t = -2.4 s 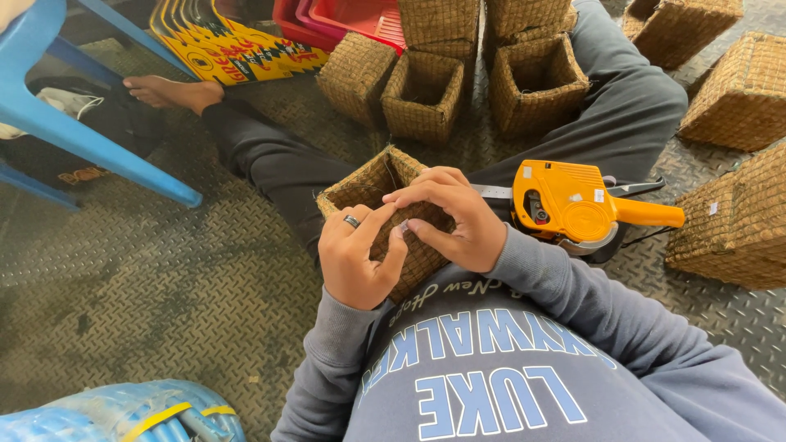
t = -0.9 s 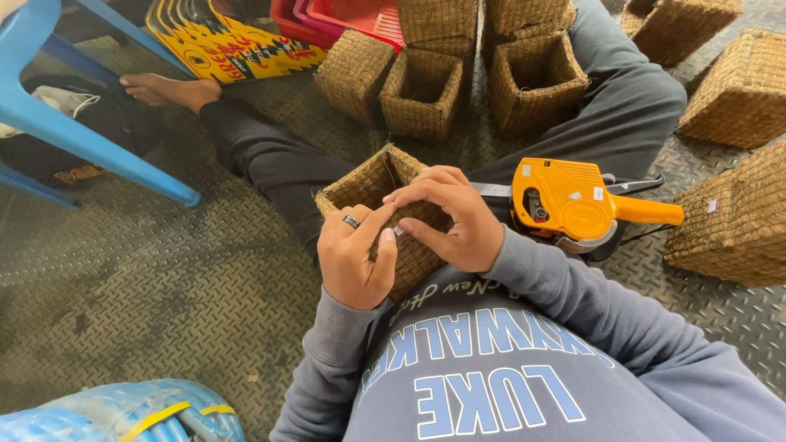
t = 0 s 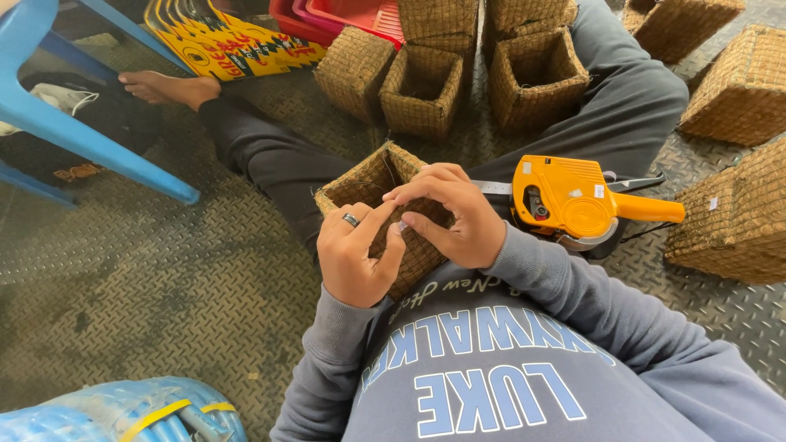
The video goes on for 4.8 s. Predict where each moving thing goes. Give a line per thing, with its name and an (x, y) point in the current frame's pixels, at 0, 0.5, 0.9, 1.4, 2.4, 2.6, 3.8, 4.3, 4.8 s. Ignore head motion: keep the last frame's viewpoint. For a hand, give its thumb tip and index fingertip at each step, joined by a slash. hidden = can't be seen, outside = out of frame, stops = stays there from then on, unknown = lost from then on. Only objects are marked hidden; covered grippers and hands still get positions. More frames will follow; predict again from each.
small square woven basket: (389, 216) (392, 215) (394, 215) (393, 213) (402, 211) (410, 213) (424, 209) (436, 202) (426, 203)

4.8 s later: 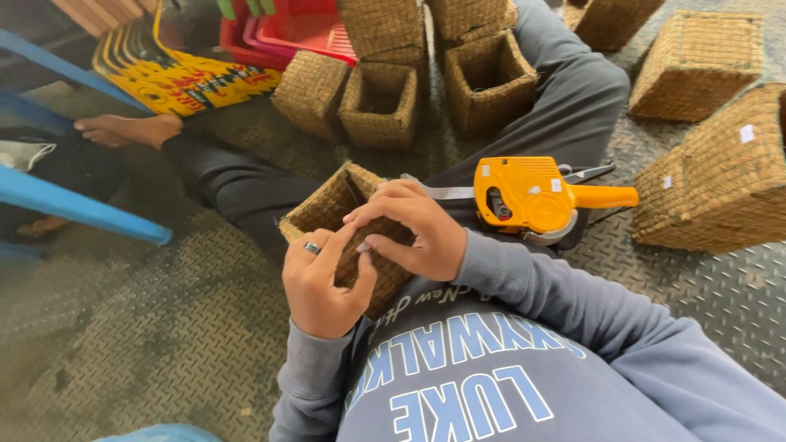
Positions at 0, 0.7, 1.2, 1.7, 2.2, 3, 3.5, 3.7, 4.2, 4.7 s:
small square woven basket: (354, 236) (266, 238) (179, 287) (191, 305) stops
small square woven basket: (489, 81) (489, 81) (484, 82) (463, 84) (449, 72) (348, 188) (332, 229) (325, 235) stops
left hand: (361, 250)/(359, 227) (273, 258)/(248, 232) (206, 285)/(181, 275) (251, 256)/(213, 248) (311, 265)/(300, 234) (227, 248)/(211, 219) (318, 231)/(321, 227) (325, 247)/(325, 250) (317, 242)/(323, 258) (316, 235)/(316, 260)
right hand: (363, 237)/(354, 227) (530, 113)/(521, 116) (482, 106)/(479, 76) (470, 97)/(471, 72) (457, 76)/(460, 47) (355, 216)/(344, 182) (359, 229)/(343, 183) (524, 169)/(520, 135) (597, 210)/(583, 174) (546, 171)/(546, 132)

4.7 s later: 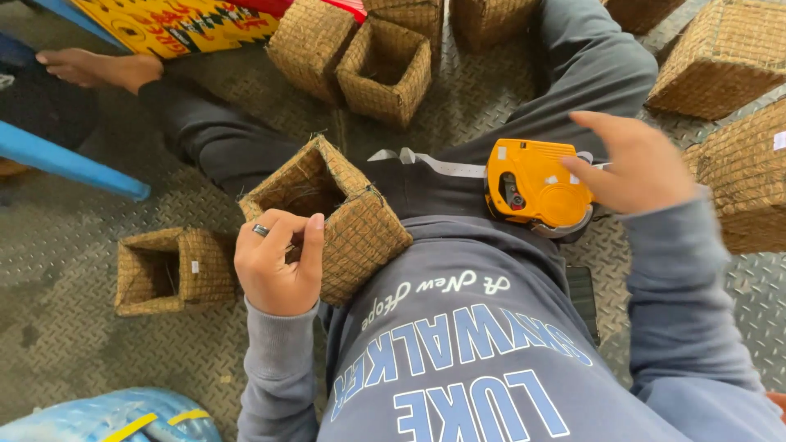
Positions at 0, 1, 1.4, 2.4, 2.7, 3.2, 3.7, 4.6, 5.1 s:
small square woven basket: (325, 219) (292, 231) (295, 230) (304, 226) stops
small white price sticker: hidden (319, 243) (325, 248) (332, 243) (331, 244) (335, 250) (344, 251) (340, 243) (338, 246)
left hand: (314, 214)/(312, 241) (281, 232)/(311, 220) (299, 238)/(314, 222) (325, 244)/(324, 227) (328, 245)/(325, 226) (321, 246)/(323, 227) (314, 240)/(323, 228) (317, 240)/(327, 244) (317, 245)/(327, 242)
right hand: (566, 162)/(571, 118) (356, 268)/(330, 225) (369, 275)/(339, 224) (358, 251)/(345, 227) (338, 241)/(340, 233) (345, 244)/(344, 249) (349, 250)/(353, 251) (348, 241)/(350, 242) (347, 244)/(348, 243)

